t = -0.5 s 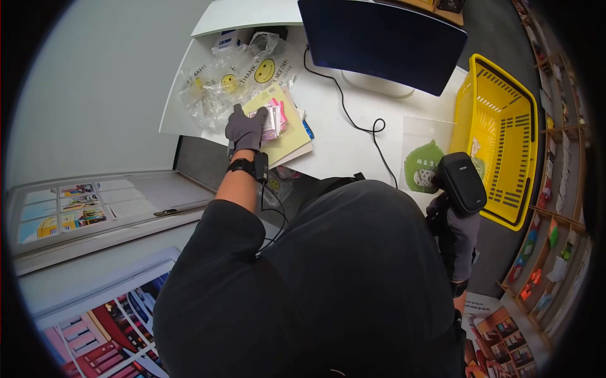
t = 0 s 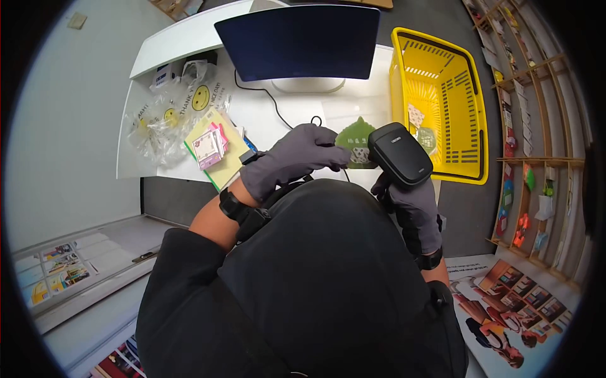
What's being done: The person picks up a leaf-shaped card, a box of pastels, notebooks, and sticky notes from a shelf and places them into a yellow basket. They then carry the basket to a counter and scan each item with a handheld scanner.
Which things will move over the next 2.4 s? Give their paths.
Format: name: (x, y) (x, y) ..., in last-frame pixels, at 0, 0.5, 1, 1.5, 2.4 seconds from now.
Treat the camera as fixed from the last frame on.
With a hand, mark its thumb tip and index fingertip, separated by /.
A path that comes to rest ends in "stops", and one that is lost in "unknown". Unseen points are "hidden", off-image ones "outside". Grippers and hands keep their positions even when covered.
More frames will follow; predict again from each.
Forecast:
green leaf-shaped card in clear sleeve: (357, 144) (349, 121) (332, 117) (211, 143) (208, 149)
black handheld barcode scanner: (400, 155) (391, 170) (390, 166) (389, 156) (394, 161)
left hand: (344, 159)/(336, 162) (339, 133)/(334, 137) (322, 125)/(322, 128) (206, 148)/(208, 156) (166, 135)/(174, 142)
right hand: (382, 185)/(379, 165) (376, 206)/(381, 177) (372, 197)/(373, 175) (387, 183)/(367, 169) (384, 181)/(364, 163)

